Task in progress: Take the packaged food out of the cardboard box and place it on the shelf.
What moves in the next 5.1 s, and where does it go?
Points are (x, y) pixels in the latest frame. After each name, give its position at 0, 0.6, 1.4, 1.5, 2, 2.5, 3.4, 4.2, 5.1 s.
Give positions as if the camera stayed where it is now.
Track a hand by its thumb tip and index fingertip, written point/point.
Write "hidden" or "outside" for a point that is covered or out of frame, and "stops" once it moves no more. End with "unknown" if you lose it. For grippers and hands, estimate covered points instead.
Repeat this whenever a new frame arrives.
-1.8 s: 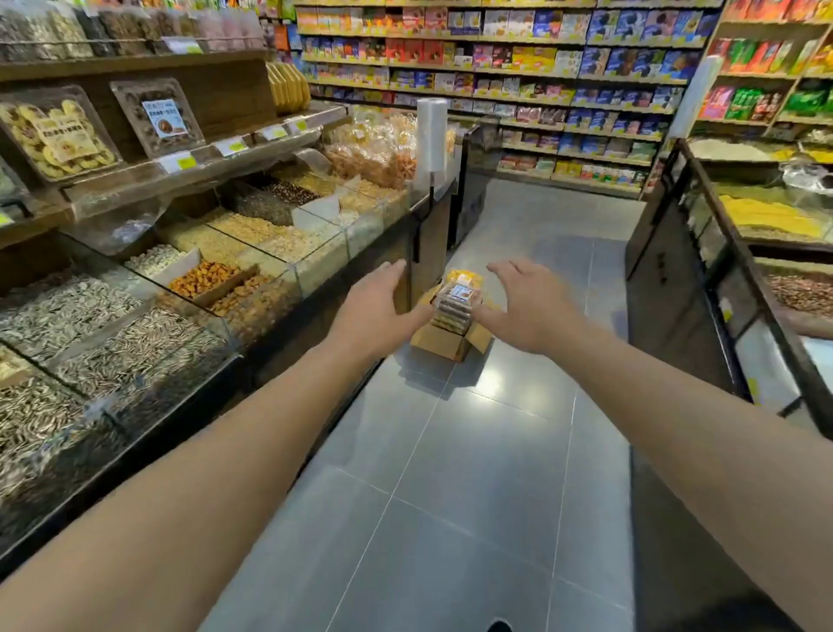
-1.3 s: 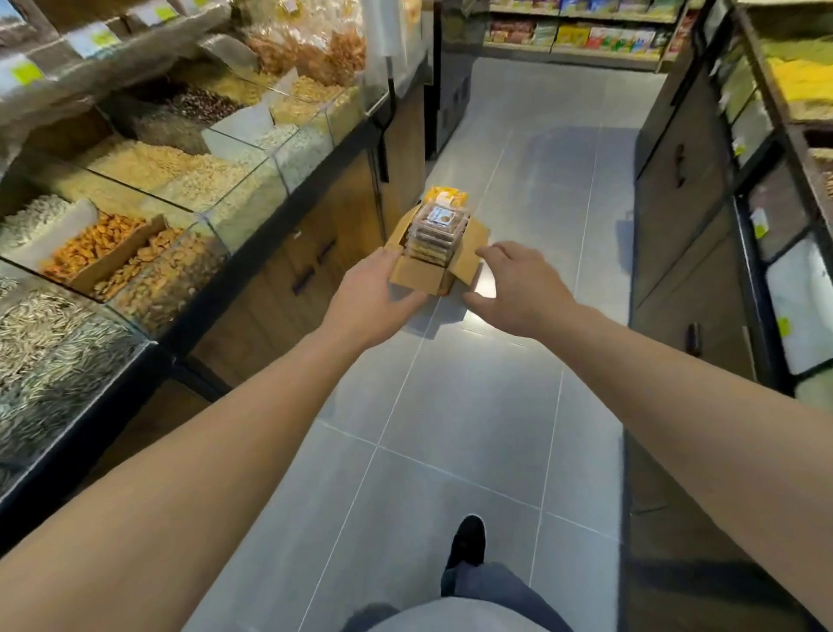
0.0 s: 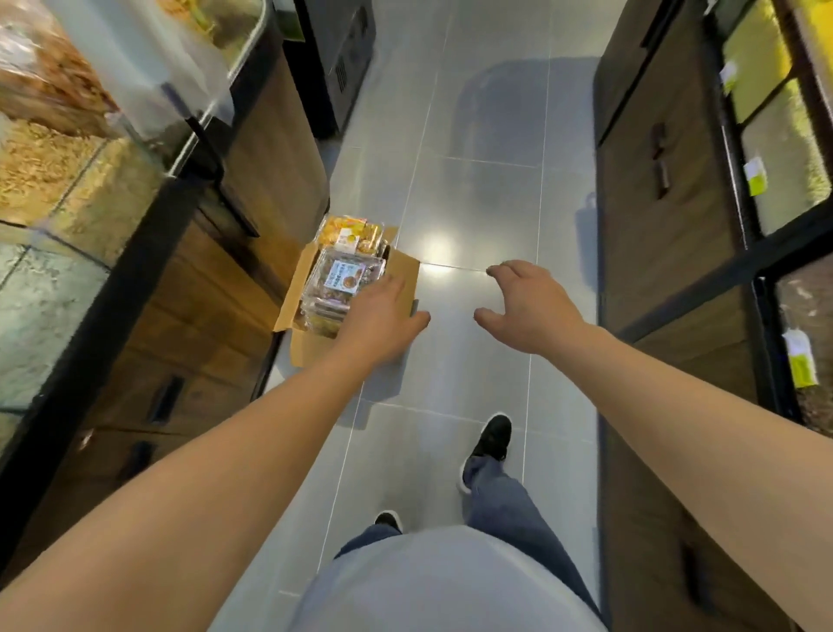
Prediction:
clear box of yellow cookies: (349, 236) (349, 236) (349, 236) (349, 236) (349, 236) (347, 238) (368, 184) (310, 98) (3, 283)
left hand: (426, 312)/(402, 279) (444, 169)/(418, 155) (374, 100)/(349, 118) (369, 117)/(344, 132) (379, 187)/(374, 210) (377, 235)/(381, 245) (381, 176)/(379, 194) (320, 113)/(297, 107) outside
right hand: (479, 309)/(494, 268) (491, 149)/(489, 126) (391, 78)/(374, 73) (384, 87)/(366, 85) (374, 171)/(361, 173) (356, 222)/(340, 212) (359, 166)/(355, 157) (319, 67)/(310, 67) (8, 221)/(9, 212)

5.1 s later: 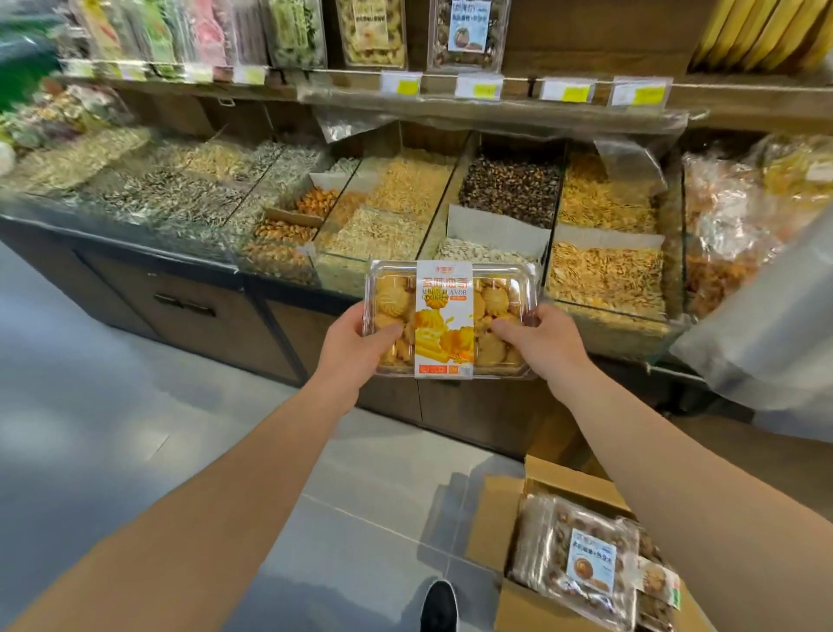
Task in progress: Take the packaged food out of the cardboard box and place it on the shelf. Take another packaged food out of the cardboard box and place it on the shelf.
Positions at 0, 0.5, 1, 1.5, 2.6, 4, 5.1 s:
clear box of yellow cookies: (449, 319) (441, 171) (482, 69) (599, 3) (708, 38) outside hidden
left hand: (397, 325)/(397, 305) (407, 179)/(406, 173) (459, 90)/(462, 77) (564, 23)/(567, 5) (666, 59)/(661, 37) (577, 58)/(573, 52) (502, 476)/(509, 438)
right hand: (491, 316)/(507, 311) (477, 182)/(487, 180) (519, 82)/(520, 77) (635, 14)/(642, 13) (739, 55)/(778, 39) (612, 82)/(641, 61) (567, 567)/(608, 534)

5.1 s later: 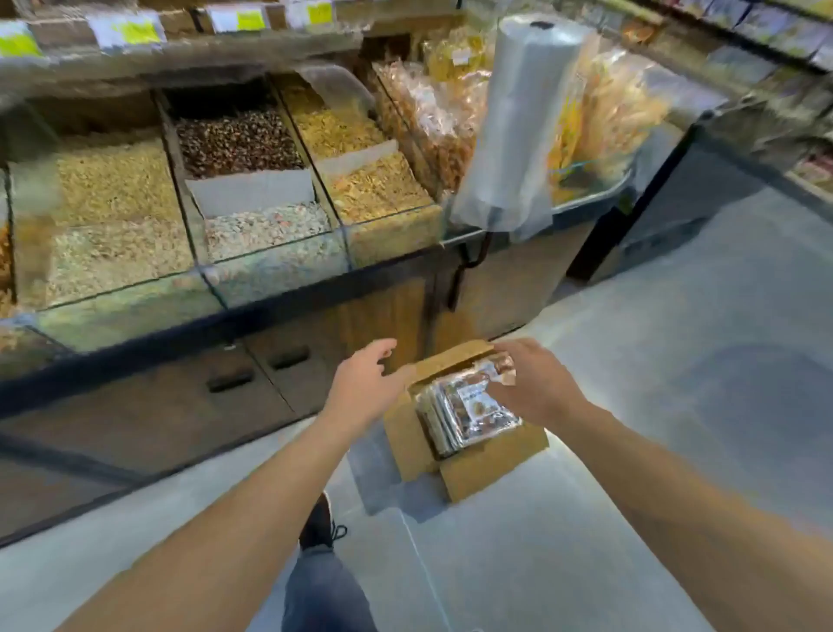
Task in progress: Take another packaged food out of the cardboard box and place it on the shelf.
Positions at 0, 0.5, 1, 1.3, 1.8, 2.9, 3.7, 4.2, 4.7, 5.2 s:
clear box of brown cookies: hidden (509, 374) (509, 374) (509, 374) (509, 374) (508, 378) (635, 323) (772, 394) (811, 531) (526, 575)
left hand: (411, 364)/(395, 338) (562, 406)/(540, 383) (598, 322)/(574, 315) (581, 312)/(553, 318) (567, 356)/(553, 371) (521, 396)/(514, 407) (660, 360)/(643, 367) (832, 460)/(807, 461) outside outside
right hand: (485, 385)/(491, 348) (627, 409)/(628, 379) (630, 318)/(615, 298) (598, 302)/(576, 290) (563, 328)/(542, 324) (502, 363)/(490, 356) (610, 286)/(602, 292) (720, 334)/(709, 344) (750, 435)/(721, 445) (506, 464)/(483, 472)

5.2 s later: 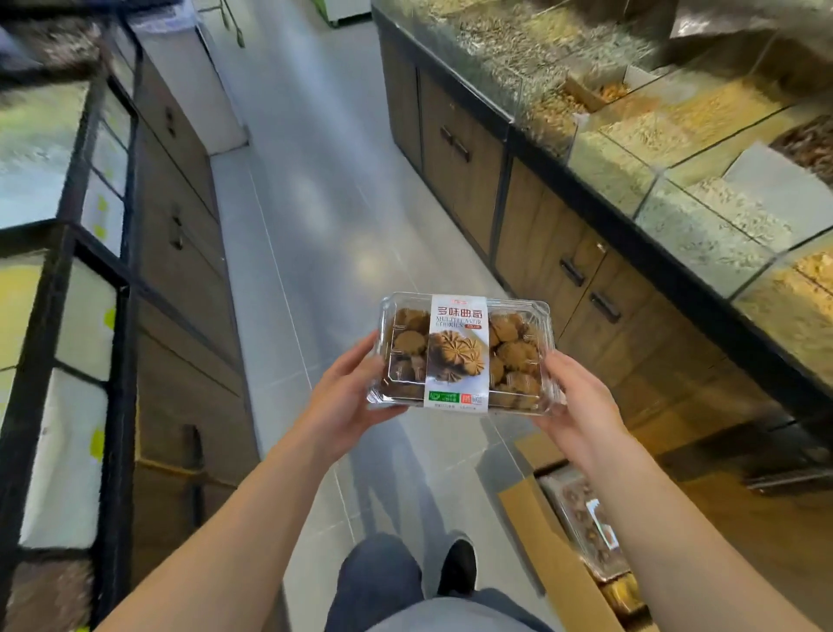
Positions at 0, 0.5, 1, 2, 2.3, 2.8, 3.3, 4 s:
clear box of brown cookies: (462, 353) (537, 170) (733, 89) outside outside outside outside outside
left hand: (391, 356)/(393, 332) (490, 184)/(505, 174) (687, 94)/(686, 105) outside outside outside outside outside
right hand: (538, 356)/(528, 349) (603, 230)/(600, 225) outside/(804, 165) outside outside outside outside outside

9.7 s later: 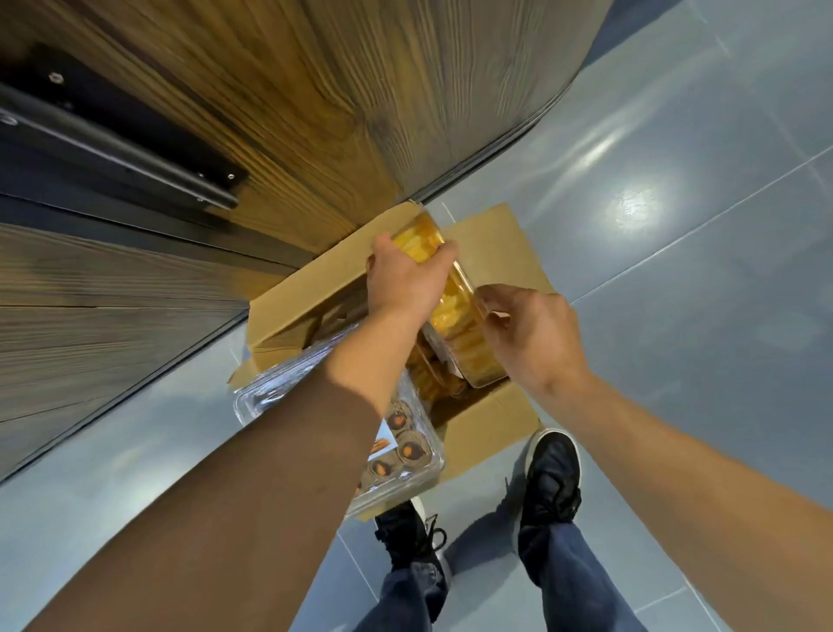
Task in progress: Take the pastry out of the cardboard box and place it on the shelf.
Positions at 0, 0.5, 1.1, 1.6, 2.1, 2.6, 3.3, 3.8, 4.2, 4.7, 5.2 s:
clear box of orange round pastries: (449, 302) (463, 312) hidden hidden hidden hidden hidden hidden hidden hidden hidden
left hand: (456, 242)/(396, 234) (461, 293)/(373, 231) unknown
right hand: (493, 317)/(470, 296) (504, 411)/(511, 338) unknown

